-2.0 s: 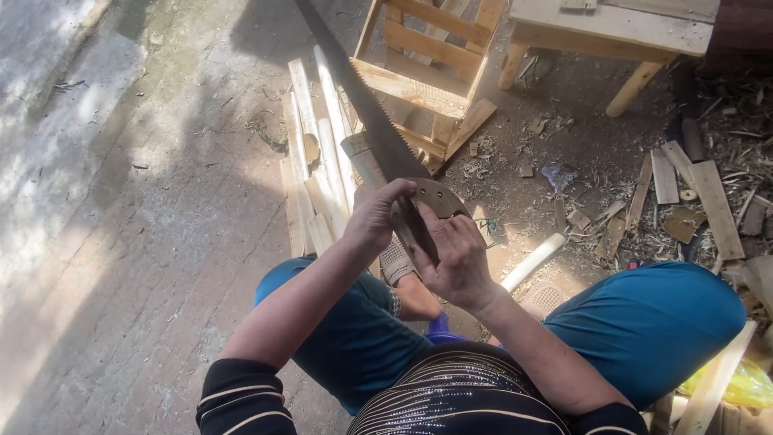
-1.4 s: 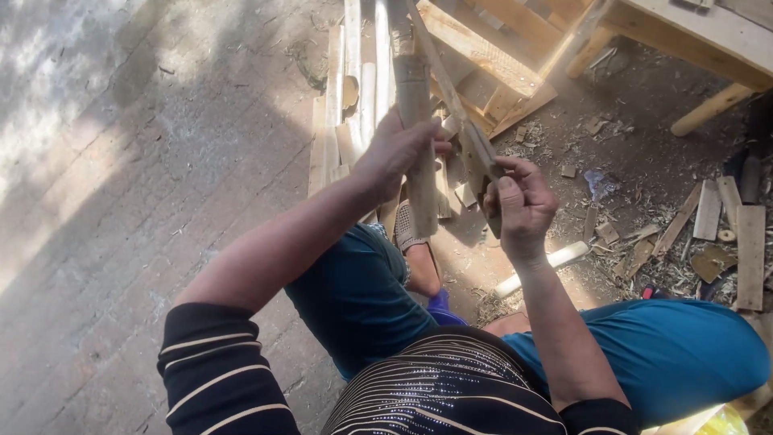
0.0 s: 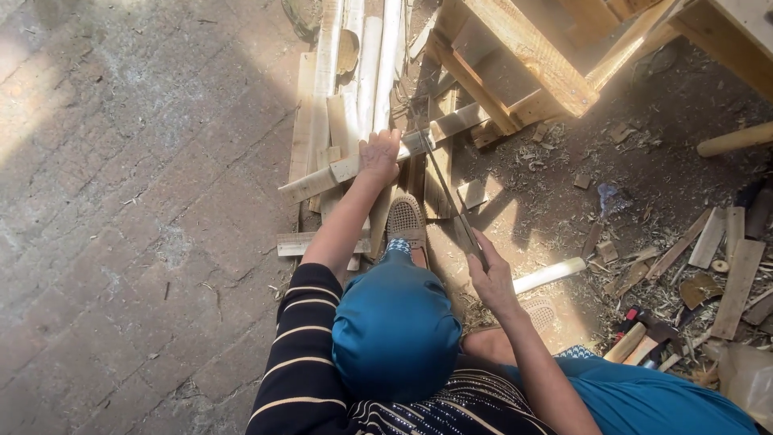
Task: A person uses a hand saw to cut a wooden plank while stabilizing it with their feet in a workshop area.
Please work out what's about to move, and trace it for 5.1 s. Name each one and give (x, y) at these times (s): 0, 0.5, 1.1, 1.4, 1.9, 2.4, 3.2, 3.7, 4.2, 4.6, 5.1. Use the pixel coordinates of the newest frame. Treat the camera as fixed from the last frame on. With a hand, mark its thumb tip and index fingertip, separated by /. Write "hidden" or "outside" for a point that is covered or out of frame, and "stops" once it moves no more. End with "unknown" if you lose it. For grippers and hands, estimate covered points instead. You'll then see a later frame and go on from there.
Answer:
hand saw with wooden handle: (449, 193) (435, 175) (420, 139) (442, 193) (437, 181) (437, 170) (447, 200) (445, 185) (427, 137) (443, 186) (459, 203)
left hand: (394, 166)/(395, 142) (392, 154)/(394, 138) (394, 150)/(398, 139) (392, 151)/(395, 138) (394, 150)/(395, 138) (396, 147)/(392, 134) (398, 147)/(396, 134) (401, 149)/(399, 134) (399, 142)/(400, 131) (398, 143)/(398, 134) (402, 150)/(404, 129)
right hand: (472, 259)/(470, 231) (456, 246)/(460, 220) (438, 204)/(436, 178) (468, 280)/(465, 245) (453, 254)/(453, 226) (454, 234)/(451, 207) (474, 288)/(459, 261) (463, 266)/(459, 236) (438, 197)/(435, 171) (466, 279)/(463, 246) (483, 297)/(489, 267)

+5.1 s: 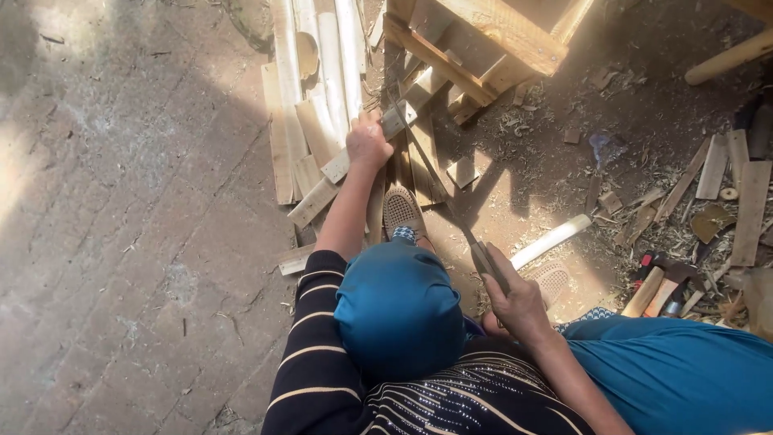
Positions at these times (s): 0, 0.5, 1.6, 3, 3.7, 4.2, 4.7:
hand saw with wooden handle: (444, 187) (450, 181) (434, 169) (418, 157) (416, 148) (439, 184) (429, 157)
left hand: (379, 143)/(377, 122) (385, 142)/(376, 134) (385, 147)/(370, 118) (380, 150)/(371, 118) (375, 147)/(373, 123) (378, 136)/(373, 143) (381, 149)/(374, 125)
right hand: (487, 277)/(488, 246) (492, 275)/(498, 250) (470, 238)/(471, 211) (455, 226)/(454, 200) (451, 219)/(447, 189) (477, 262)/(476, 232) (465, 234)/(459, 204)

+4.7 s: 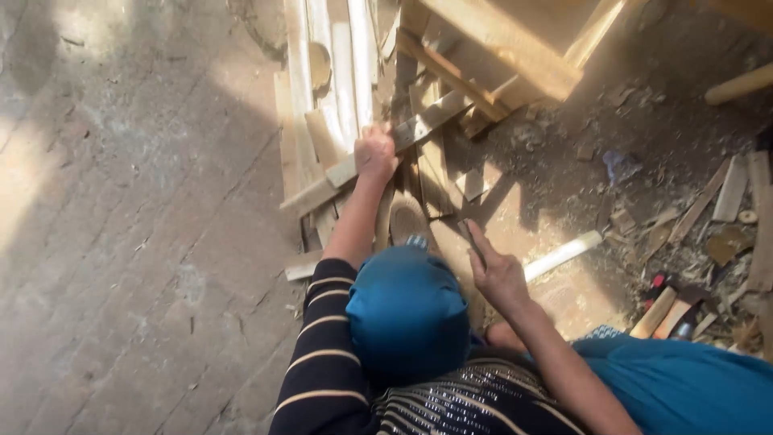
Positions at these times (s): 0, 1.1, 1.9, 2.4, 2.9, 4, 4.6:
hand saw with wooden handle: (440, 175) (475, 227) (461, 231) (464, 235) (498, 347) stops
short wooden plank: (377, 152) (377, 149) (372, 253) (474, 296) (536, 267) (581, 302) (524, 318)
left hand: (393, 159)/(386, 135) (395, 153)/(391, 130) (425, 223)/(413, 218) (532, 251)/(525, 241) (552, 251)/(536, 233) (568, 276)/(574, 253) (584, 303)/(551, 297)
right hand: (473, 255)/(468, 224) (516, 326)/(519, 289) (491, 316)/(497, 286) (481, 287)/(485, 264) (595, 310)/(658, 254) (604, 282)/(625, 256) (583, 266)/(588, 233)

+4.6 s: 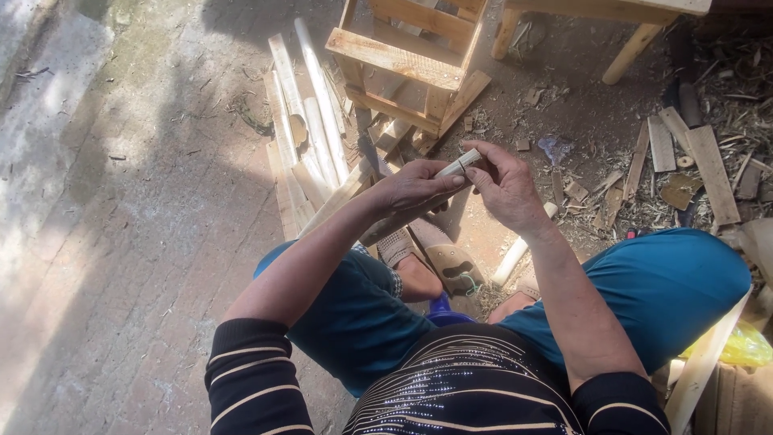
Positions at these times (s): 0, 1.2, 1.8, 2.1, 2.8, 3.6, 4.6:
hand saw with wooden handle: (423, 232) (415, 215) (402, 196) (397, 198) (396, 197) (397, 177) (381, 171)
short wooden plank: (425, 193) (334, 196) (335, 194) stops
left hand: (470, 180)/(458, 194) (356, 189)/(348, 170) (360, 190)/(343, 170) (357, 190)/(344, 175) (374, 187)/(365, 184) (417, 211)/(417, 203) (399, 184)/(395, 179)
right hand: (472, 165)/(468, 143) (450, 270)/(453, 249) (451, 237)/(454, 242) (443, 249)/(446, 250) (440, 237)/(439, 229) (437, 243)/(457, 226) (450, 215)/(450, 217)

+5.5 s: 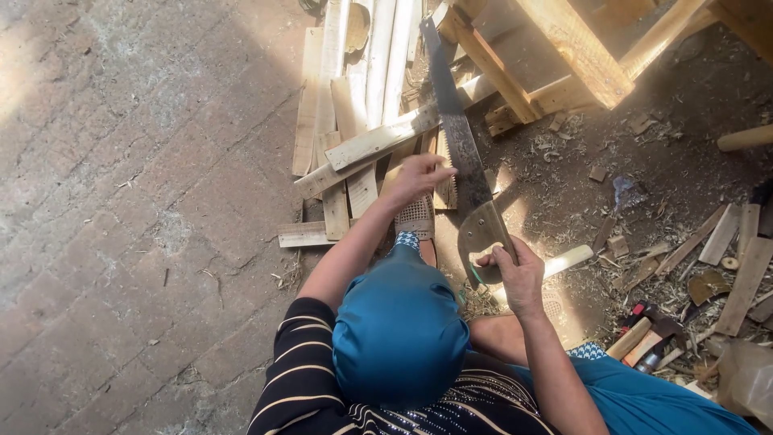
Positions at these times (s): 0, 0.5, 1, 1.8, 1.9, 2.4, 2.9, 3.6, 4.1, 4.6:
hand saw with wooden handle: (464, 157) (449, 163) (445, 165) (451, 175) (448, 166) (456, 180) (457, 176) (446, 155) (446, 155) (444, 141)
short wooden plank: (379, 139) (386, 139) (386, 139) (388, 141) (388, 142) (387, 140) (385, 137) (387, 125) stops
left hand: (451, 172)/(446, 166) (416, 136)/(408, 123) (419, 140)/(406, 125) (402, 113)/(397, 122) (404, 116)/(398, 123) (405, 113)/(398, 121) (393, 154)/(396, 121) (404, 127)/(406, 116) (402, 127)/(405, 115) (403, 120)/(407, 109)
right hand: (496, 246)/(495, 236) (487, 254)/(491, 239) (480, 258)/(481, 224) (477, 260)/(479, 229) (473, 254)/(477, 222) (476, 259)/(482, 234) (487, 268)/(487, 244) (466, 240)/(471, 213) (477, 236)/(478, 204) (461, 223)/(470, 199)

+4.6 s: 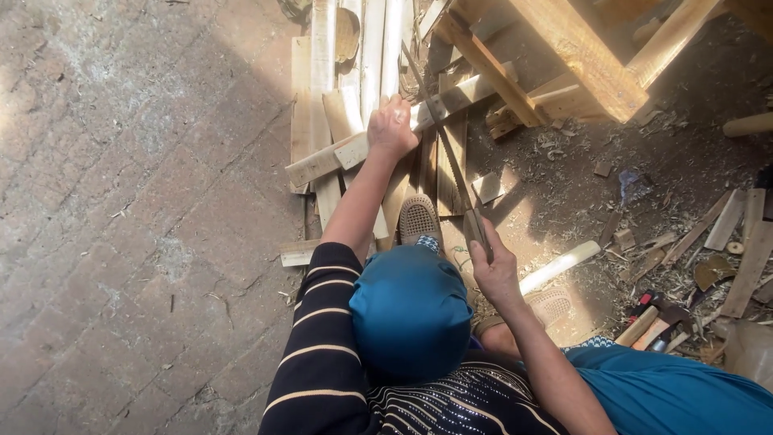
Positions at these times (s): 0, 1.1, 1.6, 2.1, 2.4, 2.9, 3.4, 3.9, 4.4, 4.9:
hand saw with wooden handle: (449, 157) (452, 166) (439, 132) (450, 153) (455, 168) (446, 129) (465, 176) (457, 162) (452, 128) (449, 124)
right hand: (472, 242)/(480, 216) (475, 240)/(480, 214) (458, 198)/(464, 169) (471, 225)/(478, 194) (473, 250)/(478, 217) (451, 186)/(457, 158) (486, 259)/(493, 230) (474, 240)/(480, 209) (457, 186)/(462, 160) (457, 178)/(464, 149)

